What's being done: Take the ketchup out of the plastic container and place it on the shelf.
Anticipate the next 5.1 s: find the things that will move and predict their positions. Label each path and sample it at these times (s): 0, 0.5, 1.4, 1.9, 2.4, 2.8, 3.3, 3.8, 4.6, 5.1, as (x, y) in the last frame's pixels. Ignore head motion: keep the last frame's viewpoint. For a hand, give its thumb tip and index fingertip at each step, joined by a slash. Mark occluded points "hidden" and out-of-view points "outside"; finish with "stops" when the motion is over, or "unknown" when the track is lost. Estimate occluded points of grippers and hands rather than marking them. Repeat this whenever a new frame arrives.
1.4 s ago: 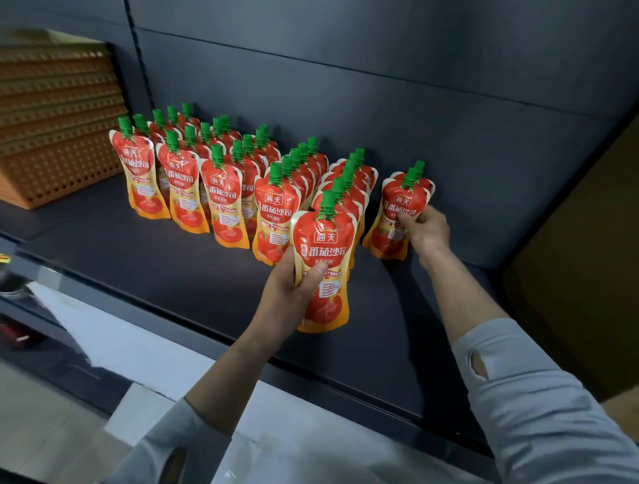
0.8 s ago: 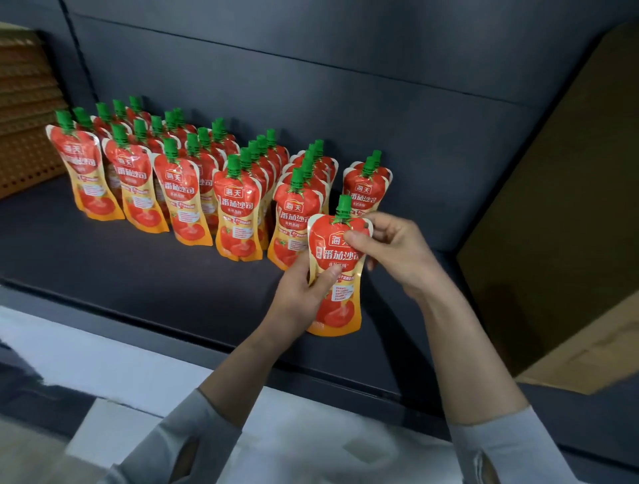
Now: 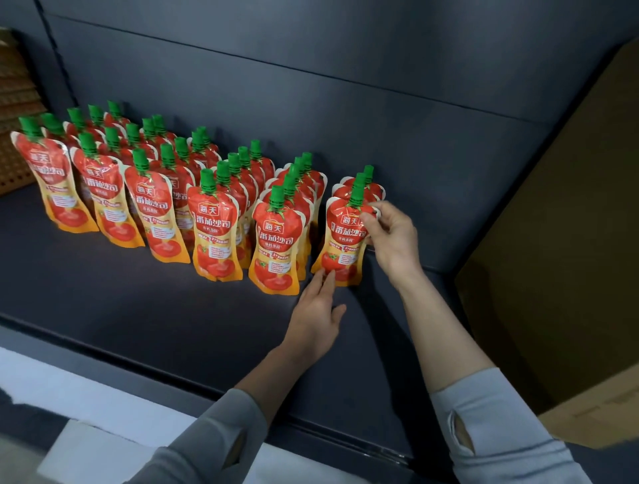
red ketchup pouch with green cap: hidden hidden hidden outside outside outside outside outside outside (36, 376)
left hand: (342, 301)/(330, 265) (345, 297)/(331, 259) (176, 356)/(191, 337) outside outside outside outside outside outside outside
right hand: (363, 212)/(359, 207) (362, 207)/(361, 198) (258, 339)/(264, 319) outside outside outside outside outside outside (107, 392)/(122, 370)

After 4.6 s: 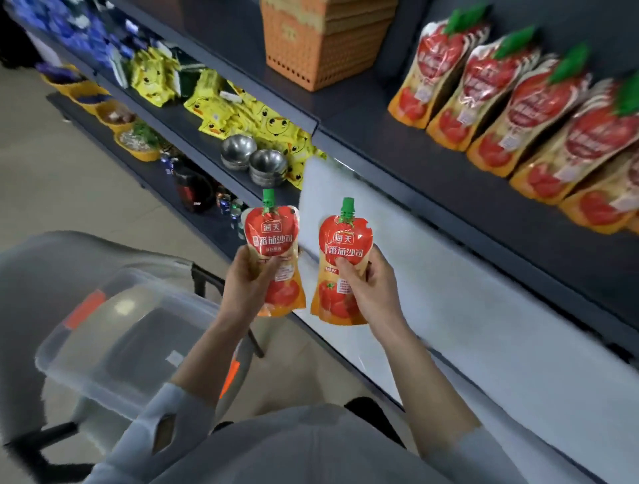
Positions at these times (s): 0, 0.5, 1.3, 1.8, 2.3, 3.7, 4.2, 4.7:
red ketchup pouch with green cap: (275, 257) (477, 225) (615, 216) (632, 226) outside outside outside outside
red ketchup pouch with green cap: (342, 267) outside outside outside outside hidden hidden hidden
left hand: (279, 258)/(271, 251) (497, 228)/(487, 211) outside/(630, 198) outside outside outside (616, 252)/(614, 220) (618, 250)/(620, 217)
right hand: (335, 257)/(345, 246) (594, 252)/(607, 241) outside outside outside outside outside outside

